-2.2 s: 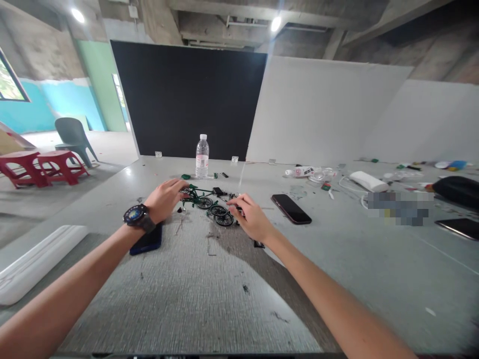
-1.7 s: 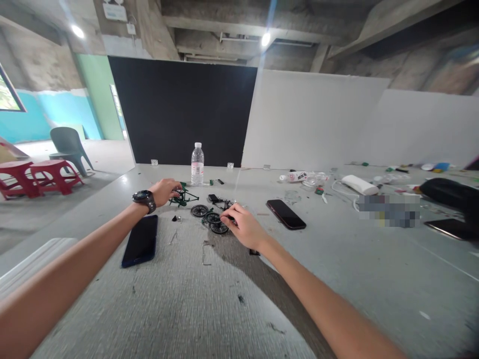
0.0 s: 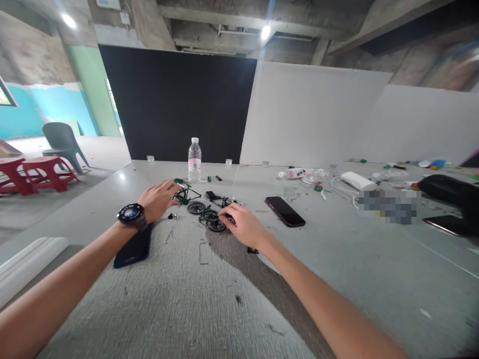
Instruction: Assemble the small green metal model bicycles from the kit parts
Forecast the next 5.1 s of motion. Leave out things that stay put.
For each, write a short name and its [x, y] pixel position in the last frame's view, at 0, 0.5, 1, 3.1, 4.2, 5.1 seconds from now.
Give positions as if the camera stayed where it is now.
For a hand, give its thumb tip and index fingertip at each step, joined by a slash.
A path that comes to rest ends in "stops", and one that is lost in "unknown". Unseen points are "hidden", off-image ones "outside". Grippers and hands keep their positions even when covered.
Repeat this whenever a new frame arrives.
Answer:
small black screwdriver: [229, 218] [241, 215] [245, 210] [245, 212] [244, 212] [246, 208]
left hand: [179, 200]/[181, 190] [190, 225]/[192, 216] [195, 234]/[198, 219] [183, 222]/[182, 228] [180, 219]/[179, 223] [180, 214]/[183, 216]
right hand: [222, 216]/[219, 217] [238, 213]/[232, 214] [241, 209]/[234, 208] [239, 211]/[236, 213] [239, 212]/[236, 214] [243, 207]/[239, 208]

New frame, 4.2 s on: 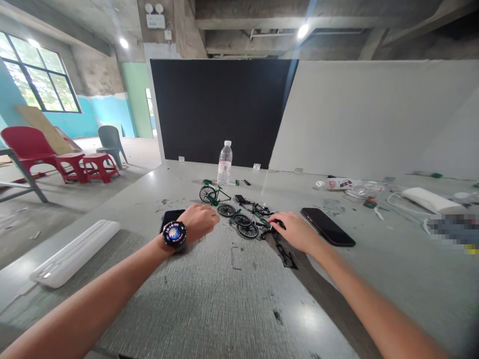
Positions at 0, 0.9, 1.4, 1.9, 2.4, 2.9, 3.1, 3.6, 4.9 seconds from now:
small black screwdriver: [278, 223] [281, 219] [270, 215] [253, 224] [255, 228] [262, 226] [263, 226] [260, 228] [266, 221]
left hand: [213, 221]/[211, 225] [213, 217]/[216, 219] [228, 228]/[222, 220] [228, 224]/[222, 224] [228, 224]/[223, 225] [231, 228]/[223, 228] [231, 230]/[225, 229] [227, 223]/[222, 224] [233, 240]/[236, 227]
right hand: [272, 222]/[268, 223] [278, 217]/[272, 218] [271, 214]/[260, 212] [258, 225]/[244, 222] [251, 229]/[242, 224] [254, 224]/[249, 223] [255, 223]/[250, 223] [251, 227]/[248, 224] [262, 219]/[261, 221]

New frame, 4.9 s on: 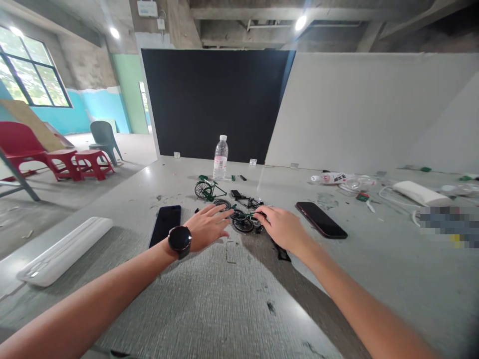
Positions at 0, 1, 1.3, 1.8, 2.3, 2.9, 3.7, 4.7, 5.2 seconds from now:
small black screwdriver: [261, 215] [264, 206] [269, 205] [267, 208] [265, 208] [264, 209] [263, 209] stops
small green bicycle front fork: [235, 209] [228, 203] [227, 203] [234, 212] [231, 213] [231, 212] [229, 212] [228, 215] hidden
right hand: [257, 213]/[256, 215] [265, 206]/[263, 212] [270, 204]/[269, 211] [269, 205]/[270, 214] [266, 207]/[267, 216] [265, 208]/[266, 216] [263, 208]/[263, 216] [261, 210]/[259, 217] [261, 210]/[259, 217]

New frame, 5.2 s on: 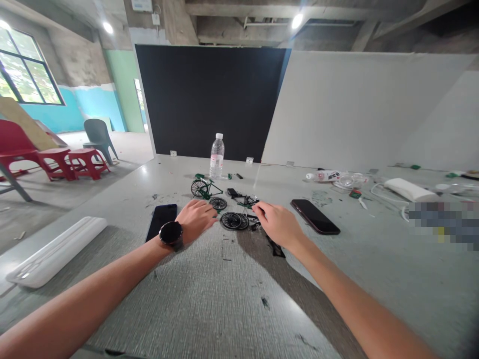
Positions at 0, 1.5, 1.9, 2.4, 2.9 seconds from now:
small black screwdriver: [256, 208] [242, 222] [242, 222] [243, 222] [253, 209]
small green bicycle front fork: hidden [229, 217] [229, 217] [230, 217] [247, 204]
right hand: [257, 207]/[255, 214] [235, 225]/[232, 221] [235, 225]/[231, 221] [237, 223]/[233, 222] [248, 212]/[245, 209]

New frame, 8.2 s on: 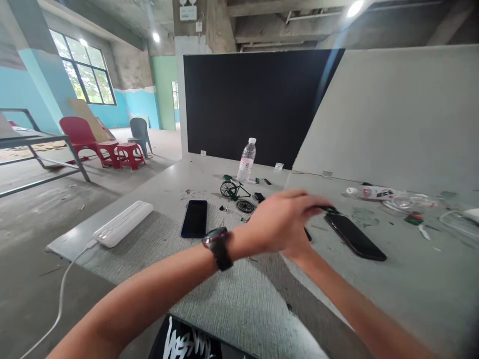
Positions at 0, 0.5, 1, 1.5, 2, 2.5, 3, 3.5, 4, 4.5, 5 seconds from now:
small black screwdriver: hidden [306, 220] [307, 223] [308, 222] [305, 231] [305, 230] [304, 230] [305, 232] [308, 225] stops
left hand: [315, 206]/[335, 206] [287, 212]/[288, 212] [288, 214]/[283, 210] [290, 215]/[284, 210] [290, 216]/[285, 211] [292, 218]/[284, 211] [292, 218]/[282, 212] [293, 220]/[284, 213] [295, 223]/[287, 214] [289, 227]/[286, 215] [288, 224]/[284, 217]

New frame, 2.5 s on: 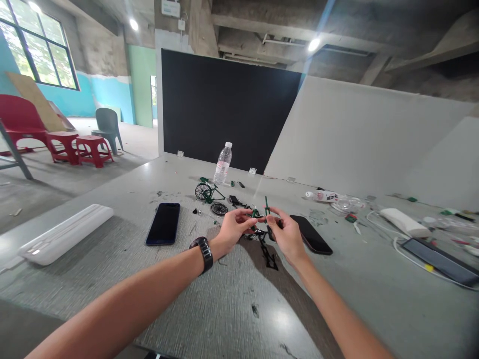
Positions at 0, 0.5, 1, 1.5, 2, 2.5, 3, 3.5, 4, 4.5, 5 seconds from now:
small green bicycle front fork: [263, 210] [262, 212] [257, 216] [254, 217] [253, 218] [253, 216] [253, 216] [244, 218] [244, 219] hidden hidden
left hand: [259, 219]/[253, 213] [260, 219]/[252, 213] [260, 221]/[253, 214] [262, 224]/[256, 216] [257, 228]/[254, 216] [256, 224]/[253, 218] [254, 219]/[255, 229] [249, 216]/[249, 226] [249, 216]/[250, 226] [243, 215]/[245, 223] [245, 216]/[246, 223]
right hand: [266, 214]/[265, 209] [262, 216]/[263, 210] [264, 215]/[265, 213] [260, 217]/[259, 217] [258, 221]/[255, 215] [261, 219]/[258, 216] [260, 220]/[257, 214] [272, 213]/[263, 215] [269, 213]/[262, 214] [267, 216]/[265, 217] [261, 219]/[257, 219]

